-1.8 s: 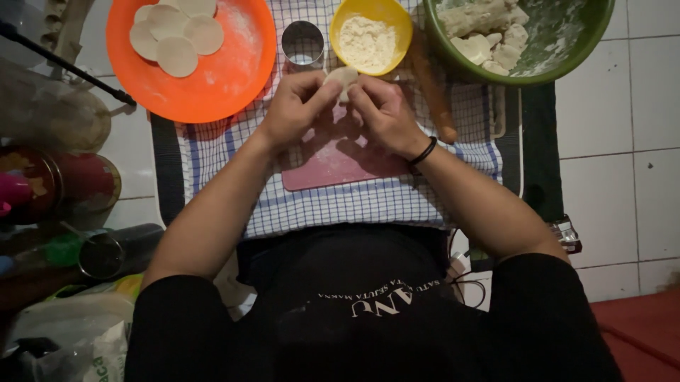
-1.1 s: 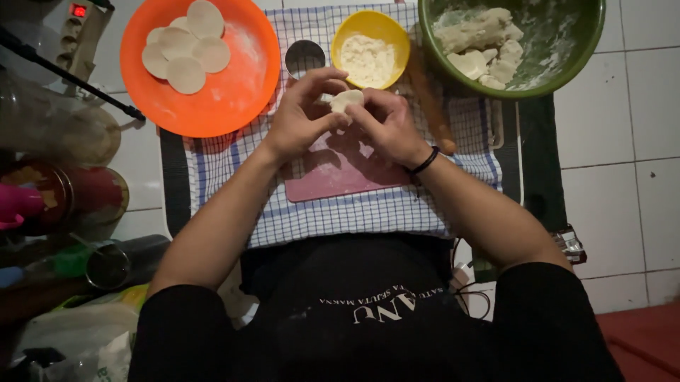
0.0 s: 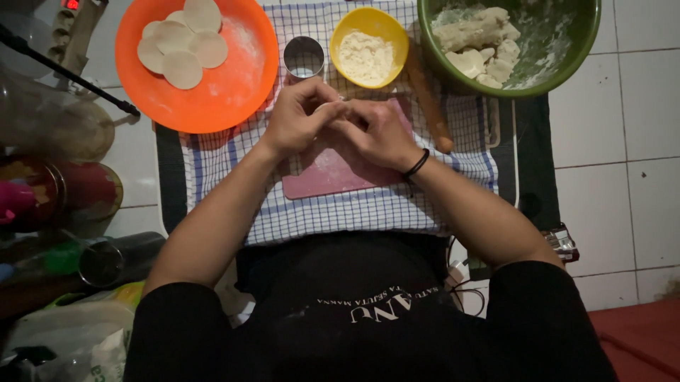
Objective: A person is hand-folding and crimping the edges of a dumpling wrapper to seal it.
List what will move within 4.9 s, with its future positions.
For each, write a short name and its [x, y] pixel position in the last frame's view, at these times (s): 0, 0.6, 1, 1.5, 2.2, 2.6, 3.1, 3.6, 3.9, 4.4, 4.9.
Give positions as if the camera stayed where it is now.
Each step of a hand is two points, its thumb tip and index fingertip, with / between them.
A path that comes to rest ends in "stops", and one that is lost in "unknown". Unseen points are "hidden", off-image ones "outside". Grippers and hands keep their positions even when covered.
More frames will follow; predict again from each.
small piece of white dumpling dough: [334, 107] [337, 105] [336, 108] [333, 111] [339, 93] [343, 91] [340, 94] [339, 108] [338, 108] [334, 106] [335, 132]
left hand: [346, 110]/[346, 107] [333, 93]/[335, 84] [335, 97]/[336, 87] [331, 95]/[336, 96] [337, 99]/[341, 94] [314, 81]/[337, 95] [338, 101]/[344, 92] [334, 105]/[338, 98] [334, 103]/[333, 101] [294, 71]/[332, 90] [307, 73]/[339, 96]
right hand: [336, 124]/[350, 129] [336, 120]/[339, 119] [338, 120]/[338, 119] [345, 115]/[343, 105] [345, 108]/[347, 85] [351, 100]/[355, 77] [347, 104]/[345, 87] [350, 105]/[344, 98] [346, 108]/[337, 93] [341, 116]/[340, 98] [335, 134]/[332, 125]

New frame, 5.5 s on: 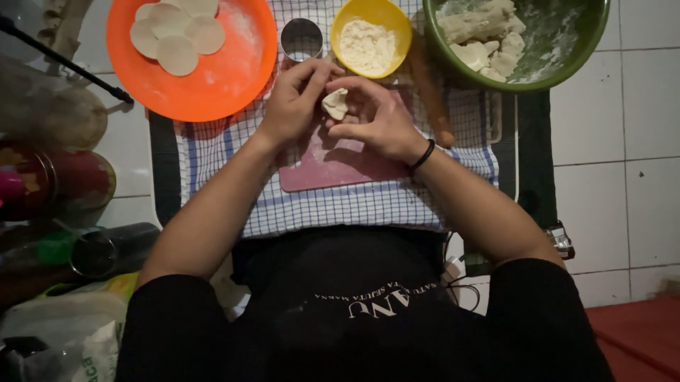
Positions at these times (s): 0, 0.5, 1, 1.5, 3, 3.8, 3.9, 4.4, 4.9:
small piece of white dumpling dough: [336, 104] [334, 109] [328, 130] [338, 119] [338, 108] [335, 118] stops
right hand: [335, 136]/[329, 89] [337, 115]/[329, 103] [334, 138]/[327, 125] [334, 132]/[330, 117] [338, 117]/[323, 106] [342, 102]/[331, 110] [338, 112]/[331, 110] [331, 131]/[322, 113] [334, 134]/[325, 122]

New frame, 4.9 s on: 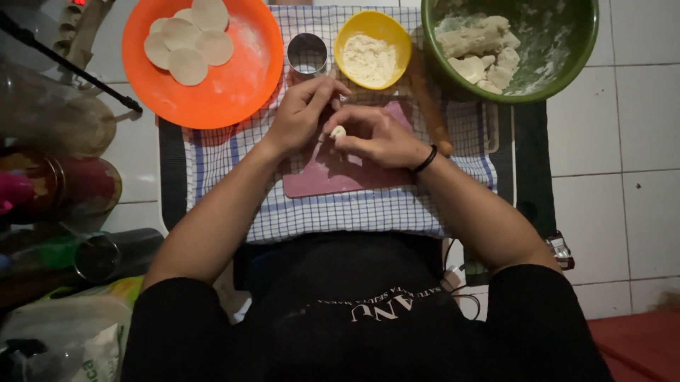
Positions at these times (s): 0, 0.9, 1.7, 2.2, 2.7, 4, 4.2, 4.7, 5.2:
right hand: [337, 143]/[328, 132] [332, 131]/[320, 122] [336, 148]/[322, 105] [336, 139]/[326, 119] [340, 130]/[330, 133] [336, 138]/[324, 127] [335, 144]/[325, 129] [337, 138]/[325, 129] [338, 134]/[330, 134]

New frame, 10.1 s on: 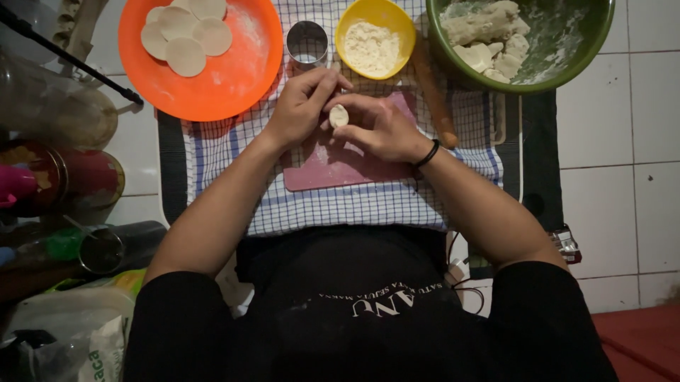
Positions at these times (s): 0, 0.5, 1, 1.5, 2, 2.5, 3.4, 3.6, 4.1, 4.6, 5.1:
right hand: [339, 134]/[326, 107] [346, 121]/[336, 123] [342, 120]/[327, 118] [339, 136]/[332, 118] [342, 124]/[336, 128] [340, 131]/[327, 103] [343, 114]/[322, 113] [339, 131]/[324, 111] [338, 134]/[325, 121] [342, 125]/[328, 119] [341, 128]/[332, 132]

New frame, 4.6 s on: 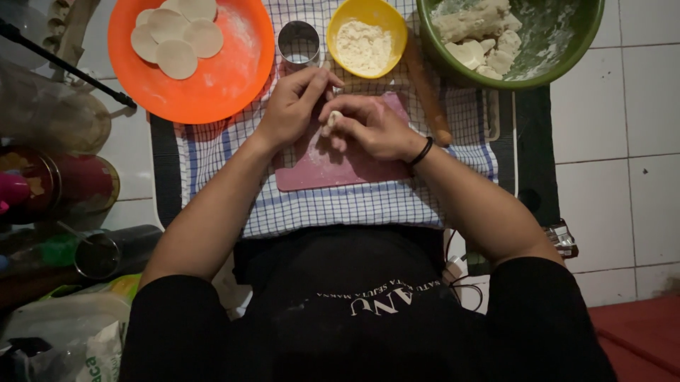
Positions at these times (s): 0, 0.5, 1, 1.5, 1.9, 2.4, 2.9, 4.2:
right hand: [336, 124]/[321, 119] [334, 128]/[326, 131] [330, 123]/[318, 123] [332, 121]/[319, 114] [333, 117]/[321, 119] [330, 135]/[314, 119] stops

